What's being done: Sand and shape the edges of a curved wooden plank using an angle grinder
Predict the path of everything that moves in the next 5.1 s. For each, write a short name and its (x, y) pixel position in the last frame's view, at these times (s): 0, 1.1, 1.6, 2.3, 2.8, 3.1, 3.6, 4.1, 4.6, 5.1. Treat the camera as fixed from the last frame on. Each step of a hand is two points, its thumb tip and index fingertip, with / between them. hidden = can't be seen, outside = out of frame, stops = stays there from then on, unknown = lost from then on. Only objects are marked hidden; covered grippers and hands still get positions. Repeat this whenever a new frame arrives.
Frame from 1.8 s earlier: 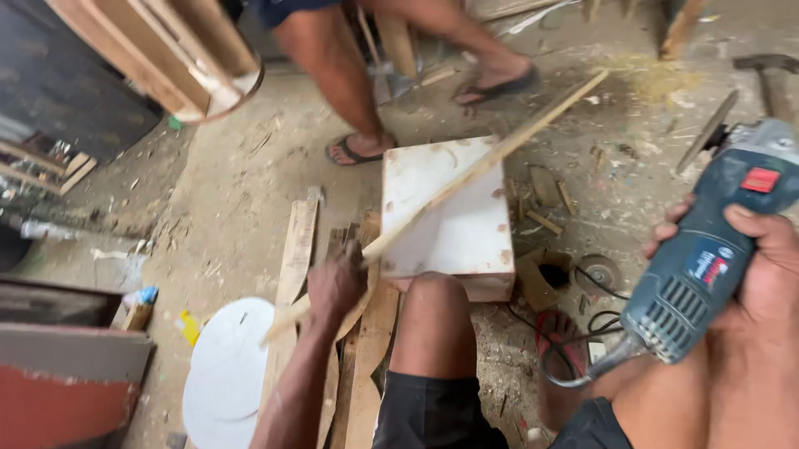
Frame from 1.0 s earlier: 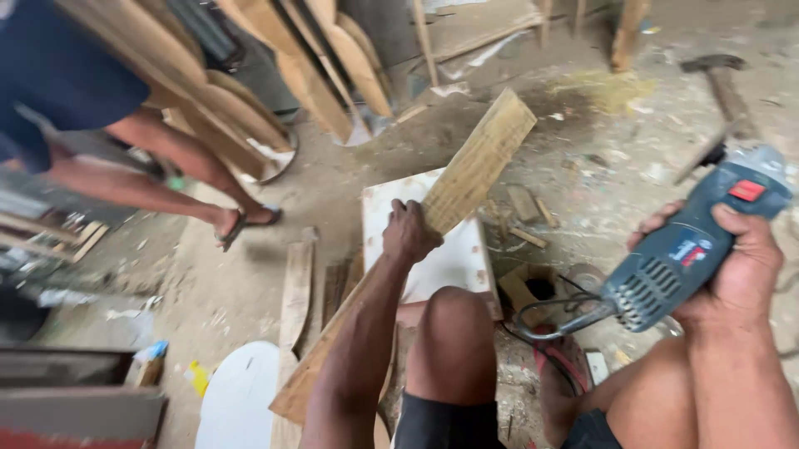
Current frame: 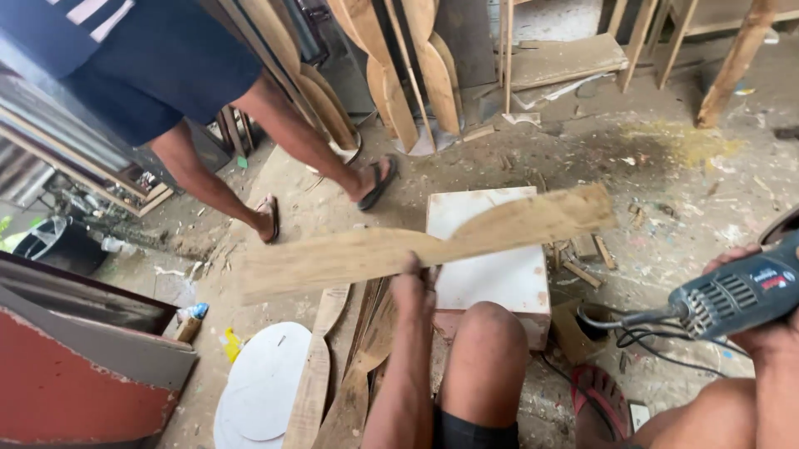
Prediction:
curved wooden plank: (431, 252) (482, 254) (482, 266) (469, 270) (468, 273) (465, 273) (465, 270) (469, 268) stops
blue angle grinder: (747, 289) (733, 283) (558, 277) (530, 276) (531, 279) (531, 276) (523, 277) (561, 253) (613, 236) (611, 245)
left hand: (408, 255)/(415, 250) (432, 267)/(417, 252) (444, 269)/(444, 271) (437, 269)/(441, 274) (436, 272)/(438, 277) stops
right hand: (793, 249)/(762, 247) (756, 259)/(729, 246) (544, 294)/(550, 252) (515, 294)/(518, 252) (518, 292)/(522, 252) (517, 290)/(521, 254) (509, 291)/(517, 258) (547, 265)/(553, 240) (591, 243)/(606, 213) (589, 254)/(607, 225)

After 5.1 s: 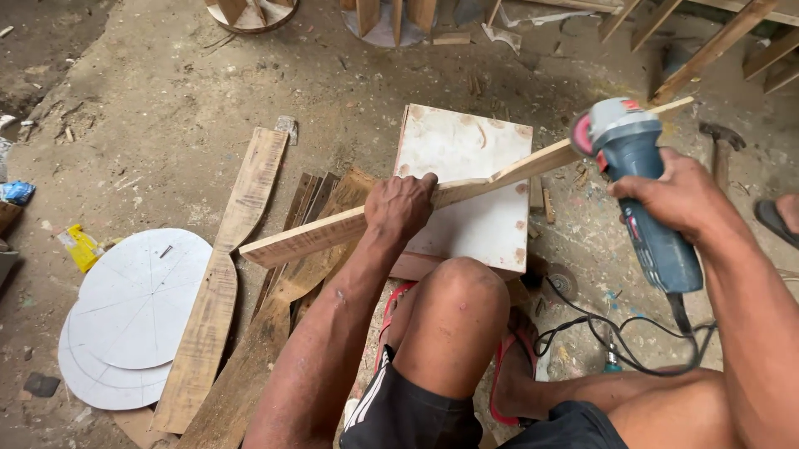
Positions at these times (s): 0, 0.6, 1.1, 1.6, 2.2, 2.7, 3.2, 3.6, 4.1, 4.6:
curved wooden plank: (472, 188) (473, 189) (468, 187) (479, 186) (471, 167) (465, 176) (481, 177) (471, 176) (468, 181) (467, 182)
blue angle grinder: (643, 190) (568, 207) (551, 215) (635, 188) (737, 187) outside (603, 195) (578, 189) (563, 194) (538, 207)
left hand: (427, 185)/(420, 192) (427, 185)/(424, 190) (424, 185)/(421, 189) (429, 188)/(419, 192) (421, 184)/(415, 163) (409, 179)/(406, 158) (426, 173)/(426, 161) (426, 164)/(424, 166) (427, 169)/(426, 171) (427, 172)/(423, 172)
right hand: (620, 195)/(639, 167) (549, 221)/(563, 182) (537, 232)/(549, 187) (611, 193)/(623, 162) (719, 181)/(730, 162) outside (584, 205)/(588, 177) (557, 198)/(569, 164) (542, 205)/(546, 167) (520, 217)/(536, 172)

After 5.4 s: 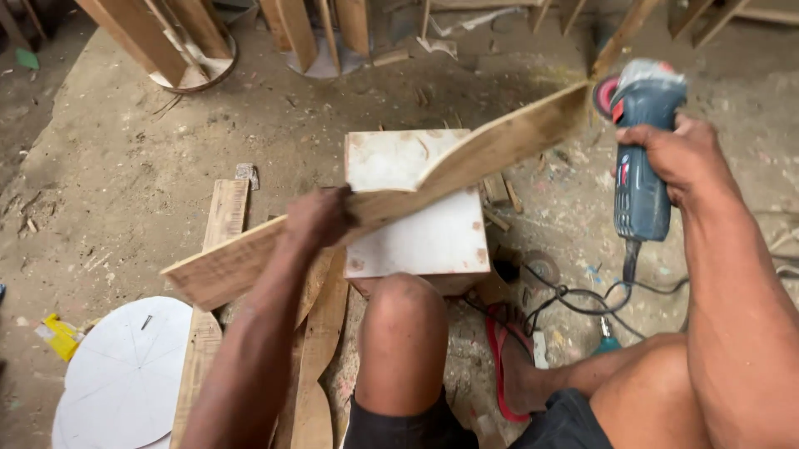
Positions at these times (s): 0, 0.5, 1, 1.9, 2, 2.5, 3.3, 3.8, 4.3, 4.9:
curved wooden plank: (399, 203) (362, 229) (365, 230) (418, 200) (415, 202) (416, 206) (421, 205) (417, 204) (433, 206) (428, 206)
blue angle grinder: (644, 150) (602, 182) (577, 178) (508, 204) (495, 209) (483, 219) (551, 192) (628, 164) (712, 164) (502, 218)
left hand: (355, 213)/(346, 201) (304, 259)/(299, 253) (313, 255)/(300, 251) (374, 215)/(365, 187) (370, 219)/(365, 186) (372, 222)/(368, 192) (373, 215)/(368, 192) (369, 215)/(366, 191) (372, 228)/(380, 209) (420, 246)/(413, 228)
right hand: (629, 139)/(643, 123) (575, 191)/(593, 160) (559, 178)/(564, 150) (496, 223)/(514, 177) (475, 226)/(492, 182) (467, 239)/(483, 193) (534, 195)/(543, 178) (611, 159)/(621, 152) (695, 152)/(711, 146) (494, 239)/(502, 198)

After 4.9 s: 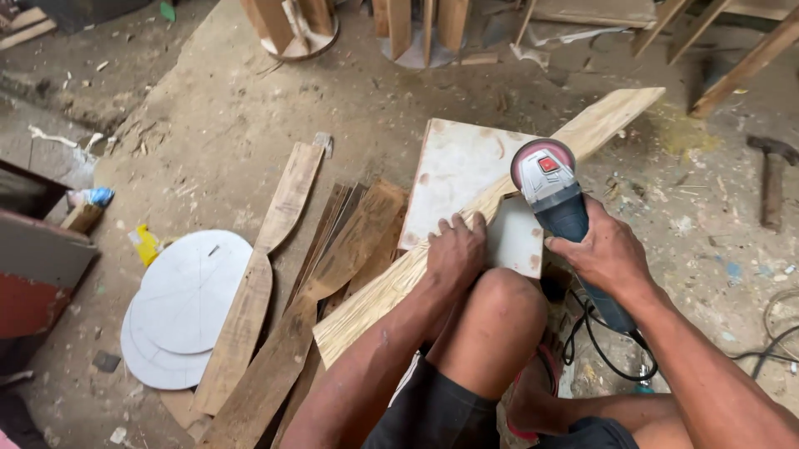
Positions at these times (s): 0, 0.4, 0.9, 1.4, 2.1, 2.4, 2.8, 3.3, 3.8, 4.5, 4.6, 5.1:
curved wooden plank: (493, 200) (485, 207) (489, 199) (490, 192) (498, 197) (493, 202) (487, 208) (485, 214) (489, 218) outside outside (451, 201)
blue angle grinder: (569, 227) (551, 231) (564, 229) (649, 189) (747, 151) (776, 191) outside (744, 243) outside outside (798, 243) (744, 237)
left hand: (476, 237)/(472, 218) (483, 220)/(456, 220) (476, 241)/(476, 211) (480, 253)/(477, 207) (471, 258)/(481, 210) (472, 250)/(479, 211) (431, 253)/(466, 218) (421, 256)/(461, 224) (485, 259)/(472, 216) outside outside (455, 204)/(473, 207)
right hand: (556, 246)/(574, 207) (538, 248)/(551, 200) (546, 241)/(568, 207) (627, 190)/(639, 177) (726, 140)/(737, 143) (772, 176)/(772, 172) (788, 219)/outside (723, 234)/(739, 225) outside outside outside (783, 208)/(747, 205)

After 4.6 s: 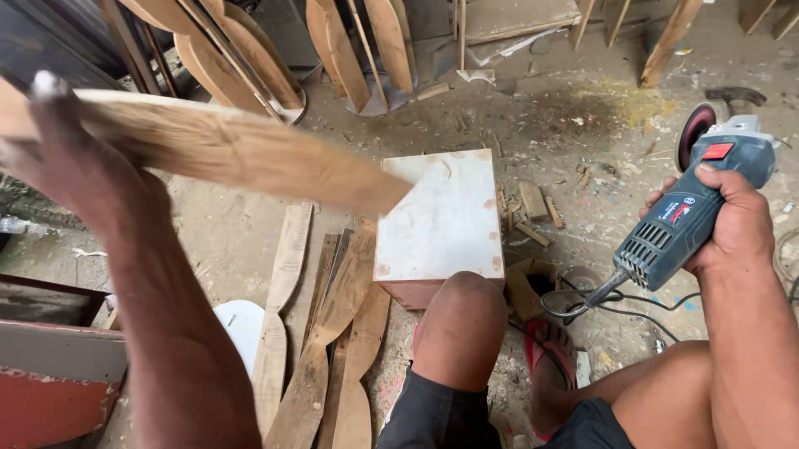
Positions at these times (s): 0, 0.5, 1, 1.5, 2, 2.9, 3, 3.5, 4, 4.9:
curved wooden plank: (125, 127) (405, 237) (426, 226) (423, 223) (420, 227) (425, 226) (425, 225) (421, 225) (435, 232) (442, 233)
blue angle grinder: (690, 203) (658, 207) (629, 196) (477, 212) (470, 234) (543, 193) (556, 187) (626, 172) (705, 185) (477, 253)
left hand: (57, 92)/(22, 92) (409, 239)/(424, 238) (387, 249)/(353, 200) (396, 245)/(378, 219) (391, 243)/(387, 213) (391, 240)/(392, 214) (391, 239)/(392, 213) (393, 242)/(392, 214) (398, 240)/(399, 213) (429, 253)/(417, 245)
right hand: (707, 175)/(691, 167) (675, 175)/(653, 178) (629, 176)/(613, 181) (469, 233)/(478, 190) (468, 253)/(471, 218) (527, 197)/(535, 182) (539, 191)/(548, 180) (607, 168)/(614, 156) (689, 168)/(695, 176) (460, 275)/(480, 226)

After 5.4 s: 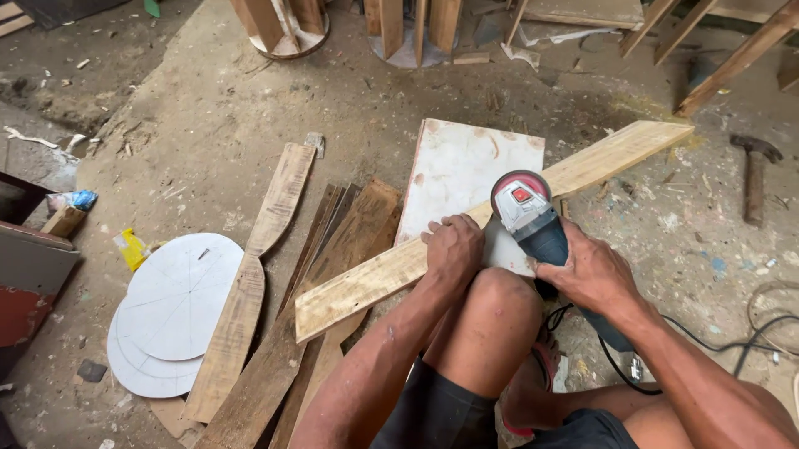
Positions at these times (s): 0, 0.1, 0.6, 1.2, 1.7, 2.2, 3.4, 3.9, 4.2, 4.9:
curved wooden plank: (484, 215) (486, 210) (489, 210) (489, 205) (487, 210) (484, 218) (486, 207) (479, 194) (484, 197) (441, 194)
blue angle grinder: (553, 252) (560, 249) (635, 252) (730, 200) (673, 215) (550, 259) (775, 191) outside outside (703, 247)
left hand: (463, 231)/(456, 215) (463, 232)/(457, 215) (463, 234)/(467, 211) (460, 239)/(469, 210) (465, 236)/(465, 209) (462, 240)/(456, 219) (456, 240)/(462, 209) (442, 202)/(447, 170) (440, 255)/(415, 194) (400, 222)/(405, 206)
right hand: (535, 269)/(561, 224) (545, 265)/(568, 224) (617, 256)/(626, 243) (711, 194)/(722, 182) (651, 229)/(672, 196) (525, 273)/(552, 228) (756, 178)/(768, 180) outside outside/(795, 286) (706, 237)/(697, 226)

